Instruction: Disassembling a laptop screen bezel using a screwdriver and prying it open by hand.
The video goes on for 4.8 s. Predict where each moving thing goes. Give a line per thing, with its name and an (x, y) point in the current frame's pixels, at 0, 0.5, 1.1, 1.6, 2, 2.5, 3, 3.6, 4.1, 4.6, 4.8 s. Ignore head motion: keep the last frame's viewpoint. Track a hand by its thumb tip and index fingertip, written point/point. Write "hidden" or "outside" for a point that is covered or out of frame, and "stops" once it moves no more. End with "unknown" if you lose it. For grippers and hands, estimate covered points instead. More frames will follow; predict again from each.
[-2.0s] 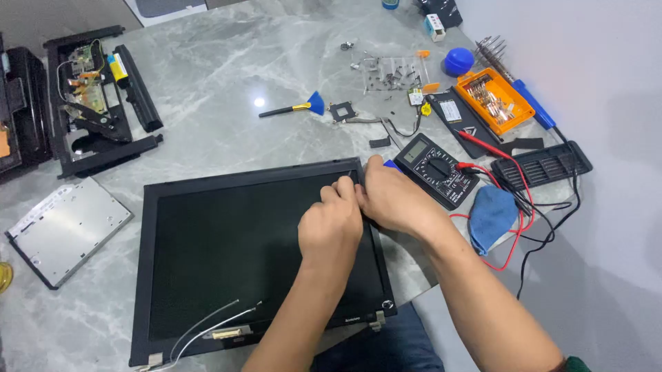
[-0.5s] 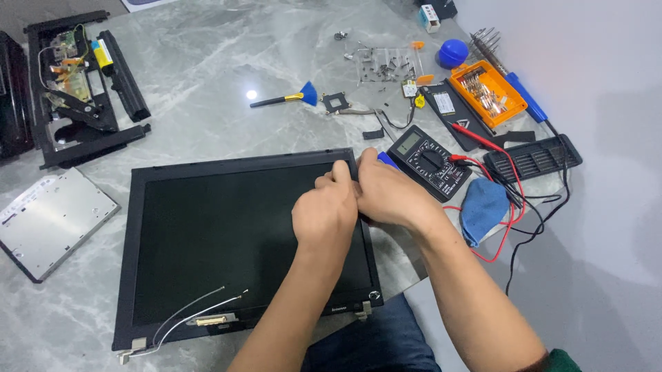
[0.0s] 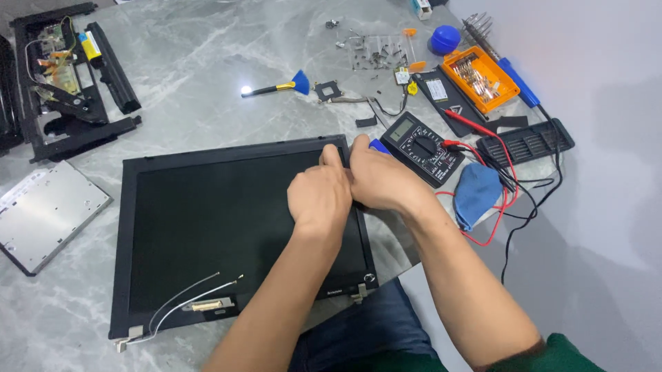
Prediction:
black laptop screen assembly: (241, 236) (241, 236) (241, 236) (241, 236) (241, 236) (241, 236) (241, 236) (222, 239) stops
orange and black screwdriver: hidden hidden hidden hidden hidden hidden (311, 186) (315, 231) (340, 237) (351, 244) (357, 239)
left hand: (334, 172)/(327, 170) (339, 181)/(326, 168) (331, 162)/(326, 168) (337, 167)/(329, 173) (335, 167)/(333, 178) (327, 177)/(327, 183) (317, 187)/(304, 195) (323, 233)/(309, 241) (345, 241)/(344, 227) (359, 249)/(349, 237) (364, 246)/(351, 239)
right hand: (344, 180)/(357, 165) (343, 175)/(359, 168) (345, 177)/(357, 164) (337, 130)/(332, 123) (339, 131)/(333, 131) (336, 153)/(330, 137) (328, 155)/(330, 143) (358, 213)/(348, 195) (369, 238)/(366, 220) (367, 238)/(367, 228) (368, 240)/(369, 230)

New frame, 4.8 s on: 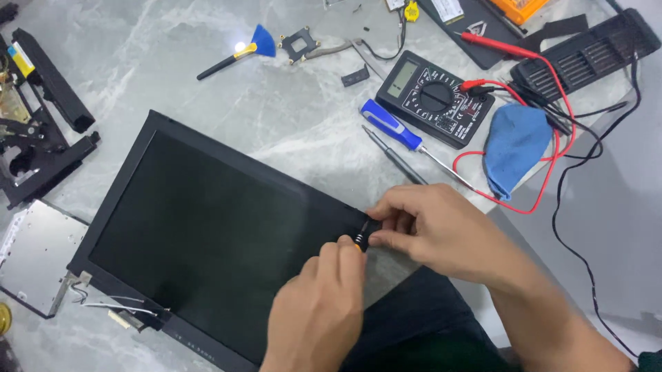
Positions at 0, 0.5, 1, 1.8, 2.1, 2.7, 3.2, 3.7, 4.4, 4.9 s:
orange and black screwdriver: (355, 246) (332, 260) (351, 257) (336, 249) (333, 248) (328, 247) (323, 247) (318, 247) (324, 242) (305, 239)
left hand: (364, 255)/(348, 246) (344, 246)/(348, 252) (366, 262)/(349, 249) (332, 236)/(343, 257) (339, 234)/(329, 240) (343, 193)/(321, 221) (326, 247)/(319, 254) (323, 255)/(318, 246) (326, 243)/(322, 247) (312, 236)/(310, 241)
right hand: (371, 242)/(370, 227) (370, 241)/(373, 228) (369, 242)/(369, 228) (365, 245)/(372, 232) (367, 250)/(370, 234) (367, 258)/(364, 241) (364, 253)/(364, 234) (364, 251)/(363, 235) (365, 246)/(364, 233) (362, 246)/(360, 239)

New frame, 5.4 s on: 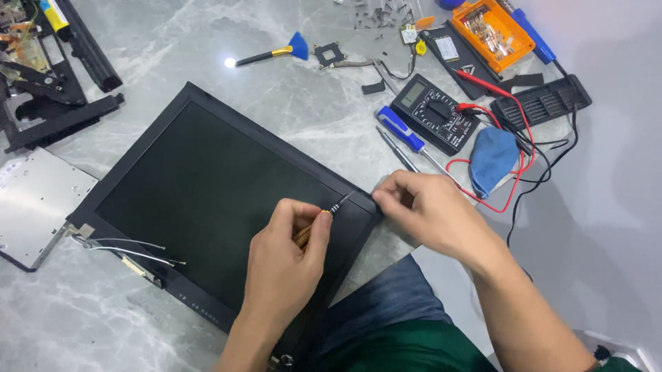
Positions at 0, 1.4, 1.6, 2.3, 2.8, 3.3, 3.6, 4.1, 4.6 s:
black laptop screen assembly: (228, 219) (261, 269) (256, 251) (248, 233) stops
orange and black screwdriver: (313, 227) (227, 178) (241, 123) (245, 109) stops
left hand: (327, 217)/(322, 222) (232, 189)/(230, 174) (241, 127)/(242, 122) (239, 116)/(237, 110) (250, 118)/(235, 111) (262, 103)/(246, 112) (240, 107)/(230, 115) (253, 96)/(241, 107) (239, 103)/(236, 122)
right hand: (377, 197)/(381, 209) (324, 206)/(348, 192) (268, 144)/(291, 104) (273, 125)/(279, 102) (267, 126)/(277, 103) (270, 127)/(277, 106) (268, 121)/(277, 101) stops

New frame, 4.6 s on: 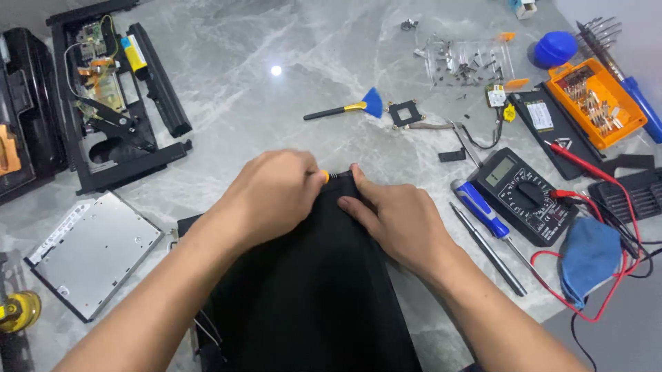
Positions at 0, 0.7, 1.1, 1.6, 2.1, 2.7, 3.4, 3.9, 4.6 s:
orange and black screwdriver: (323, 177) (320, 186) (329, 185) (332, 186) (325, 187) (322, 192) (313, 183) (312, 184) (306, 183)
left hand: (318, 176)/(309, 191) (318, 179)/(308, 204) (314, 195)/(311, 199) (328, 192)/(310, 197) (322, 192)/(311, 190) (329, 199)/(310, 204) (329, 207)/(311, 202) (327, 208)/(311, 203) (324, 202)/(303, 201)
right hand: (346, 198)/(351, 168) (344, 203)/(351, 170) (338, 205)/(346, 173) (340, 205)/(350, 167) (343, 200)/(350, 169) (373, 164)/(372, 165) (455, 277)/(466, 274) (478, 135)/(490, 138) outside

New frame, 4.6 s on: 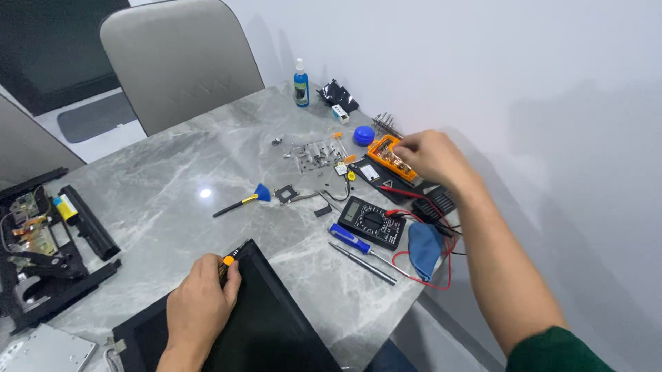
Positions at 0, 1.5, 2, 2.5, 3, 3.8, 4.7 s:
orange and black screwdriver: (225, 265) (185, 262) (190, 259) stops
slim gray precision screwdriver: (363, 263) (280, 215) (254, 212) (251, 215) (245, 218) (235, 223) (228, 221)
left hand: (234, 268)/(218, 273) (243, 261)/(221, 252) (272, 280)/(228, 240) (274, 280)/(228, 243) (275, 281)/(231, 242) (272, 281)/(233, 243) (270, 281)/(233, 243)
right hand: (397, 150)/(394, 152) (278, 204)/(286, 211) (246, 208)/(256, 207) (243, 212)/(253, 209) (237, 217)/(251, 211) (228, 230)/(232, 221) (220, 246)/(210, 219)

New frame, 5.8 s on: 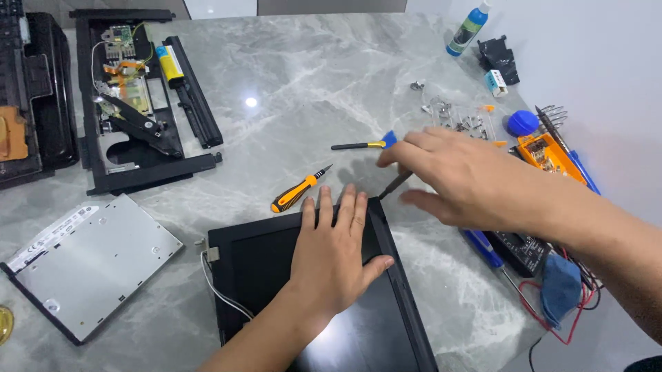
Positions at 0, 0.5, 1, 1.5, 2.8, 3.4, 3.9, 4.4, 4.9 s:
black laptop screen assembly: (321, 308) (321, 308) (321, 308) (321, 308) (321, 308) (303, 313) (302, 307) stops
slim gray precision screwdriver: (403, 177) (408, 175) (416, 177) (487, 138) (542, 152) (547, 335) (552, 363) (542, 354) (523, 356)
left hand: (392, 259)/(361, 195) (393, 258)/(361, 195) (392, 257)/(363, 194) (393, 258)/(364, 194) (393, 258)/(364, 191) (359, 217)/(336, 171) (431, 344)/(425, 248) stops
right hand: (402, 200)/(385, 166) (421, 183)/(389, 160) (417, 185)/(406, 179) (501, 138)/(500, 143) (540, 144)/(539, 157) (576, 345)/(555, 327) outside/(554, 364) (551, 370)/(550, 353) (514, 362)/outside

